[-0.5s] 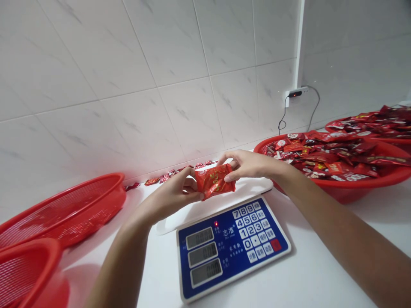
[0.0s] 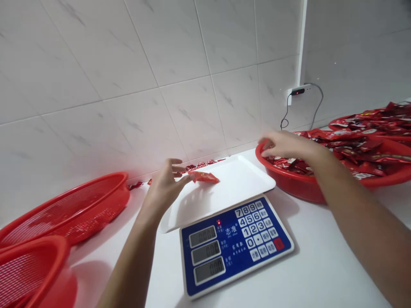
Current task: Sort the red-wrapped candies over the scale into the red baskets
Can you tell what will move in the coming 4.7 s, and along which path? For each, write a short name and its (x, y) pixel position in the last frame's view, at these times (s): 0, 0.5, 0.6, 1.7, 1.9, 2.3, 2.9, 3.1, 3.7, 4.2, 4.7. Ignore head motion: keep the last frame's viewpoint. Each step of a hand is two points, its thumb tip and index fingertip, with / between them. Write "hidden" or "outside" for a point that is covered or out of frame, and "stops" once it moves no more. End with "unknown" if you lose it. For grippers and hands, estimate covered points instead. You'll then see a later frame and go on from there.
dark red candy with gold lettering: hidden hidden hidden (211, 173) (212, 172) (215, 181) (215, 184) (213, 179) (210, 188) stops
small red and white candy: hidden hidden hidden (228, 183) (232, 178) (235, 184) (234, 186) (233, 182) (225, 170) (211, 165) (208, 186)
left hand: (194, 173)/(183, 164) (203, 187)/(206, 192) (201, 184)/(205, 187) (209, 165)/(208, 171) (209, 171)/(208, 175) (209, 184)/(208, 188) (212, 187)/(210, 194) (206, 182)/(203, 187) (202, 184)/(204, 176) (214, 167)/(216, 177) (215, 174)/(208, 181)
right hand: (261, 155)/(256, 147) (302, 174)/(294, 178) (302, 175)/(295, 178) (222, 172)/(220, 176) (222, 171)/(222, 174) (225, 176)/(223, 179) (223, 177)/(224, 181) (226, 174)/(222, 176) (225, 164)/(220, 161) (211, 167)/(220, 179) (210, 187)/(220, 188)

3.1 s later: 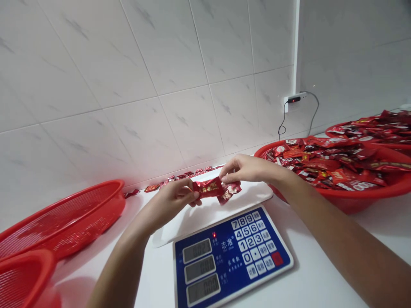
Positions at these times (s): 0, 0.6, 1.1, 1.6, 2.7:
dark red candy with gold lettering: (209, 188) (206, 198) stops
small red and white candy: (229, 192) (221, 179) (206, 176) (204, 196) (208, 179)
left hand: (201, 191)/(199, 197) (198, 193)/(200, 185) (208, 177)/(211, 187) (210, 185)/(204, 191) (203, 174)/(196, 191)
right hand: (222, 183)/(219, 186) (221, 173)/(216, 170) (205, 178)/(215, 190) (205, 198)/(216, 198) (204, 195)/(211, 197)

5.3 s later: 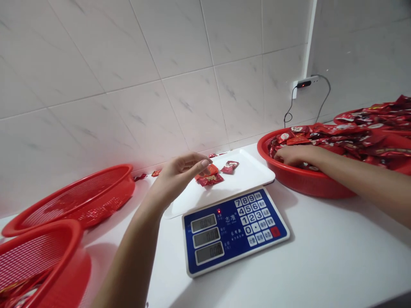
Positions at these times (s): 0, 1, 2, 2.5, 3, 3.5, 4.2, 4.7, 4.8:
dark red packet with round gold emblems: hidden (277, 133) (207, 151) (209, 155) (200, 161) (223, 183) stops
small red candy: hidden hidden (223, 165) (230, 150) (227, 151) (233, 145) (230, 148) (215, 154) (216, 155)
long dark red candy with white print: hidden hidden (245, 171) (258, 158) (258, 161) (263, 154) (260, 158) (244, 176) (245, 176)
left hand: (211, 160)/(212, 166) (214, 159)/(213, 164) (213, 151)/(214, 159) (217, 157)/(215, 165) (213, 159)/(203, 172) (210, 153)/(209, 157) (214, 156)/(214, 159) (220, 159)/(220, 161) (219, 159)/(219, 161)

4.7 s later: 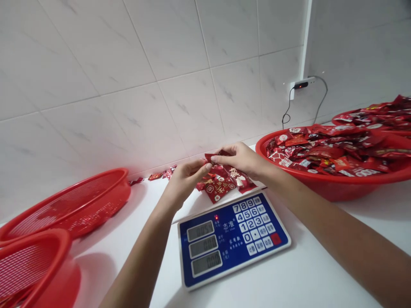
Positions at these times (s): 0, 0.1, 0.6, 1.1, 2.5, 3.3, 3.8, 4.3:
small red candy: (211, 158) (212, 159) (196, 168) (184, 198) stops
red candy with white label: (232, 158) (230, 158) (225, 158) (223, 157) (198, 162) (196, 177) stops
long dark red candy with white print: (241, 181) (243, 180) (249, 167) (249, 167) (250, 176) (252, 172) (252, 171) (254, 168)
left hand: (216, 164)/(216, 165) (215, 164)/(216, 165) (201, 174)/(199, 177) (201, 168)/(199, 171) (196, 160)/(195, 162) (199, 165)/(196, 166) (199, 169)/(195, 171) (198, 168)/(192, 167)
right hand: (210, 159)/(209, 161) (211, 159)/(209, 161) (221, 149)/(220, 149) (222, 148)/(220, 148) (212, 156)/(215, 158) (217, 150)/(218, 151) (219, 149)/(219, 151) (222, 146)/(223, 147)

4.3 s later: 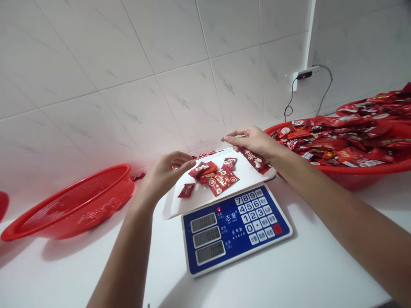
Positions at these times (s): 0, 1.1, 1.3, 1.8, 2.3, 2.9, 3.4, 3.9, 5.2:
dark red packet with round gold emblems: (222, 181) (212, 172) (213, 173) (215, 171) (197, 142) (195, 177) (207, 179) (211, 174) (154, 169)
long dark red candy with white print: (256, 161) (311, 125) hidden hidden hidden hidden hidden hidden hidden
left hand: (200, 161)/(194, 161) (218, 177)/(212, 163) (219, 181)/(209, 160) (225, 177)/(219, 175) (201, 151)/(195, 153) (197, 181)/(196, 177) (210, 196)/(212, 170) (210, 178)/(216, 172) (162, 168)/(159, 168)
right hand: (223, 139)/(224, 140) (302, 100)/(297, 102) (289, 120)/(286, 121) (288, 159)/(282, 158) (290, 159)/(286, 159) (289, 159)/(287, 158) (288, 160)/(287, 158) (290, 164)/(286, 161) unknown

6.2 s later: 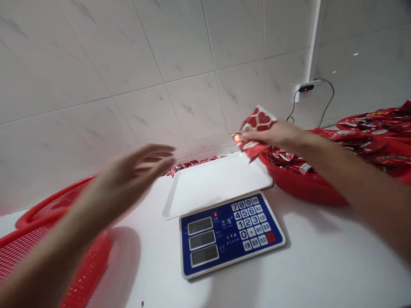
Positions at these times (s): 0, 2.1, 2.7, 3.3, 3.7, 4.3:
small gold and red candy: (238, 139) (212, 187) stops
plain red candy packet: (255, 151) hidden (193, 192) hidden hidden hidden
white packet with red hearts: (259, 121) (242, 134) (238, 141) (237, 139) (250, 131) (221, 159)
slim dark red candy: hidden (236, 161) (235, 165) (216, 164) (215, 167) (228, 189)
right hand: (240, 137)/(240, 137) (224, 143)/(226, 140) (223, 148)/(224, 146) (220, 142)/(221, 142) (233, 137)/(241, 144) (212, 186)/(215, 177)

